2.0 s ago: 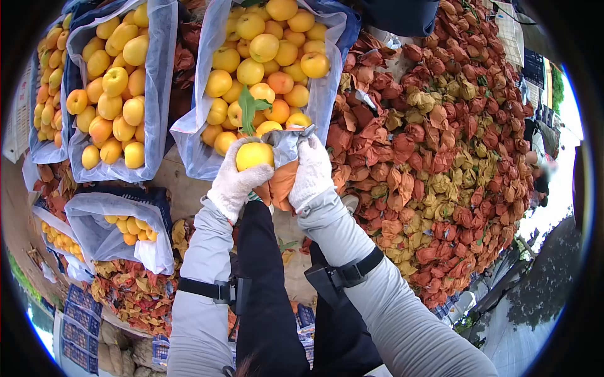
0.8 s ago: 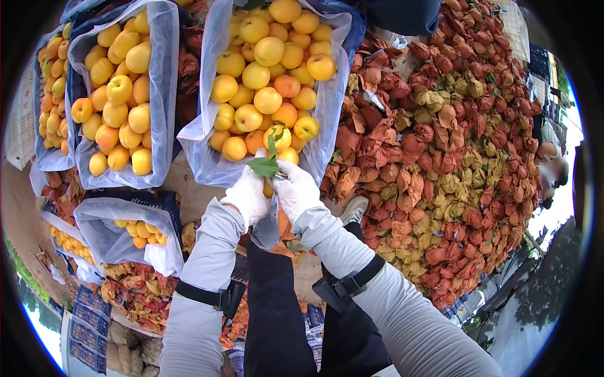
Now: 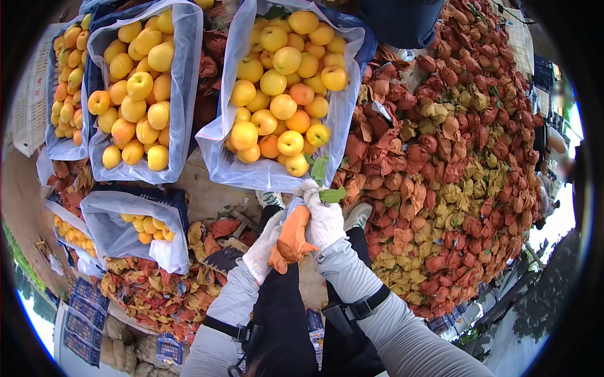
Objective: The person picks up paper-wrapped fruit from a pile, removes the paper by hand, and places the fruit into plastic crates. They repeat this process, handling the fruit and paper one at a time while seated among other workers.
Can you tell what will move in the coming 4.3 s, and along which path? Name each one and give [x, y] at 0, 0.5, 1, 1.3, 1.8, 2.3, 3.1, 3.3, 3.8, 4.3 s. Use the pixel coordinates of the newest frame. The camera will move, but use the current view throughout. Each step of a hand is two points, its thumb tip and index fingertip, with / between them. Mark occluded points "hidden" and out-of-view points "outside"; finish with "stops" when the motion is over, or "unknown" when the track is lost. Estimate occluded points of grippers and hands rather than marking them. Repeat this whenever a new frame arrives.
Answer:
orange paper wrapper: [293, 238] [292, 271] [324, 251] [335, 234] [375, 253] [346, 256] [287, 187] [285, 198] [256, 236] [217, 266]
green leafy sprig: [325, 183] [285, 235] [340, 238] [354, 221] hidden hidden hidden hidden hidden hidden
yellow peach: hidden hidden hidden hidden hidden [356, 209] [288, 146] [301, 160] [269, 165] [165, 126]
red paper wrapper: hidden [355, 149] [355, 149] [355, 142] [394, 224] [353, 226] [286, 163] [275, 171] [257, 194] [222, 222]
left hand: [278, 224]/[285, 212] [288, 258]/[285, 242] [328, 229]/[321, 236] [345, 216]/[333, 217] [389, 224]/[379, 213] [341, 230]/[334, 222] [271, 158]/[269, 149] [278, 173]/[278, 156] [267, 193]/[245, 163] [225, 229]/[225, 225]
right hand: [309, 191]/[302, 188] [297, 293]/[293, 273] [368, 164]/[373, 150] [350, 153]/[355, 135] [394, 243]/[402, 203] [387, 191]/[376, 186] [309, 150]/[312, 145] [293, 162]/[294, 141] [283, 138]/[261, 143] [151, 99]/[153, 102]

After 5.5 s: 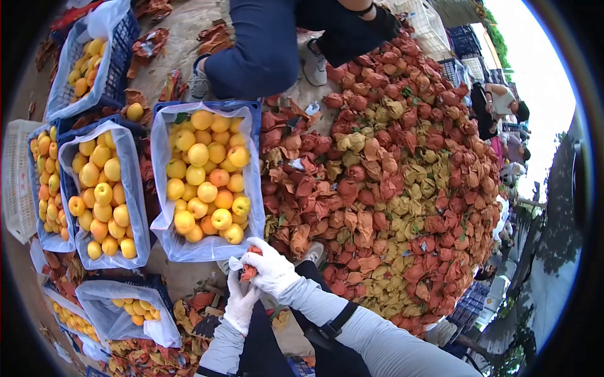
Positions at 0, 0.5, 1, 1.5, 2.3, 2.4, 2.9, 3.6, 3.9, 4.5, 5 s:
yellow peach: hidden hidden hidden hidden hidden hidden hidden [232, 246] [239, 262] [190, 230] [212, 216]
red-orange paper wrapper: hidden [390, 218] [390, 218] [385, 204] [307, 239] [286, 242] [232, 256] [236, 233] [261, 230] [318, 250] [254, 279]
left hand: [259, 288]/[240, 268] [363, 271]/[354, 265] [368, 259]/[359, 255] [363, 239]/[354, 234] [320, 248]/[303, 237] [288, 256]/[278, 250] [225, 271]/[226, 268] [240, 250]/[227, 229] [218, 263]/[230, 230] [170, 226]/[191, 212] [219, 213]/[201, 198]
right hand: [249, 275]/[245, 260] [363, 353]/[365, 342] [388, 218]/[396, 207] [393, 201]/[384, 195] [316, 249]/[316, 234] [291, 250]/[293, 236] [240, 245]/[244, 239] [253, 223]/[254, 220] [272, 211]/[269, 212] [350, 222]/[333, 216] [268, 251]/[271, 251]

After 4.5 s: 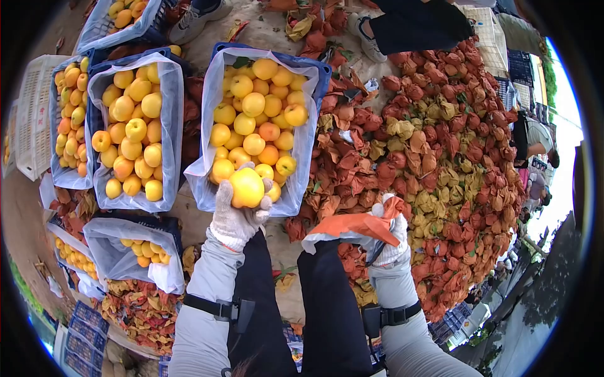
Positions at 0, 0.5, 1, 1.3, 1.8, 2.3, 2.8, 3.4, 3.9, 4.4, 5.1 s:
yellow peach: [245, 188] [260, 172] hidden hidden hidden hidden hidden hidden hidden hidden hidden
red-orange paper wrapper: [359, 229] [291, 246] [324, 231] [375, 243] [416, 268] [444, 257] [428, 255] [328, 264] [286, 267] [243, 266] [228, 277]
yellow-orange peach: hidden hidden hidden hidden hidden hidden hidden [343, 226] [285, 235] [297, 204] [272, 119]
red-orange paper wrapper: hidden hidden hidden [464, 251] [461, 249] [454, 256] [437, 255] [356, 220] [293, 205] [267, 238] [240, 242]
left hand: [226, 181]/[248, 167] [270, 170]/[250, 151] [331, 219]/[329, 223] [384, 230]/[377, 238] [423, 267]/[421, 256] [450, 267]/[449, 252] [436, 255]/[434, 250] [339, 241]/[337, 227] [299, 264]/[289, 206] [265, 246]/[259, 234] [239, 246]/[236, 245]
right hand: [396, 211]/[380, 200] [313, 221]/[315, 221] [344, 260]/[345, 249] [425, 266]/[427, 266] [455, 247]/[462, 253] [450, 265]/[456, 248] [440, 260]/[435, 250] [373, 216]/[368, 207] [289, 207]/[281, 202] [317, 182]/[292, 182] [236, 206]/[241, 189]

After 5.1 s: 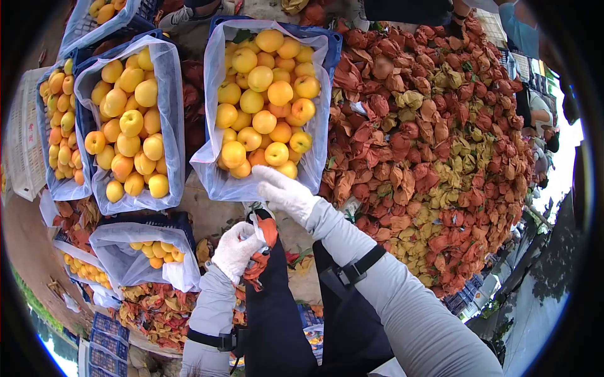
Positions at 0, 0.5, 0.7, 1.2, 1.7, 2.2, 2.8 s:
red-orange paper wrapper: [264, 231] [327, 253] [409, 275] [411, 332] [409, 356] [409, 361] [409, 368]
left hand: [263, 235]/[259, 234] [315, 238]/[334, 234] [415, 283]/[414, 264] [428, 333]/[423, 324] [443, 332]/[436, 327] unknown
right hand: [257, 190]/[258, 171] [319, 265]/[327, 230] [395, 293]/[415, 261] [429, 348]/[444, 338] [413, 360]/[418, 349] unknown

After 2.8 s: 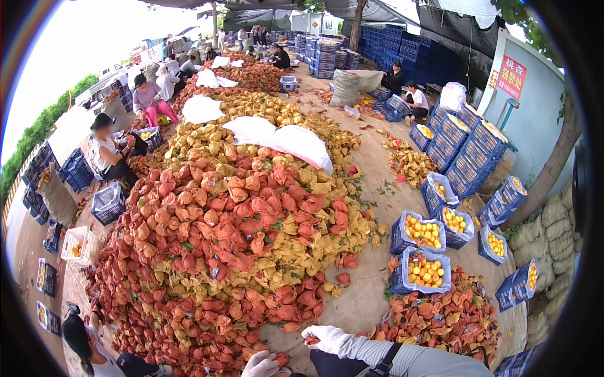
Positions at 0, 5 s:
left hand: [266, 361]/[265, 350] outside
right hand: [307, 346]/[304, 335] [310, 307]/[308, 298]

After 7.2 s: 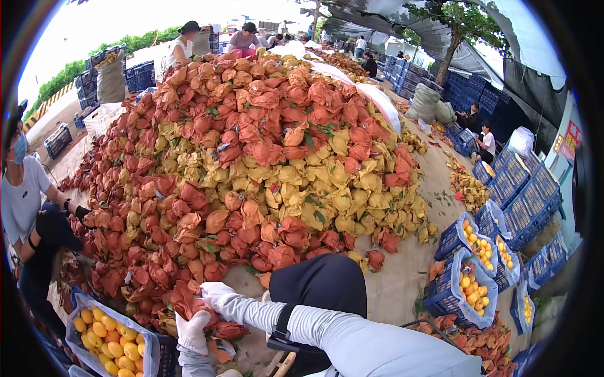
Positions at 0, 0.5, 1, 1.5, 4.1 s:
yellow peach: hidden [194, 313] [178, 319] [194, 320] hidden
red-orange paper wrapper: [191, 303] [184, 294] [204, 260] hidden hidden
left hand: [202, 313]/[184, 295] [189, 312]/[185, 304] [162, 322]/[168, 304] [211, 328]/[190, 307] outside
right hand: [200, 295]/[201, 291] [193, 288]/[191, 282] [217, 228]/[212, 220] [375, 239]/[378, 220] [205, 338]/[204, 320]

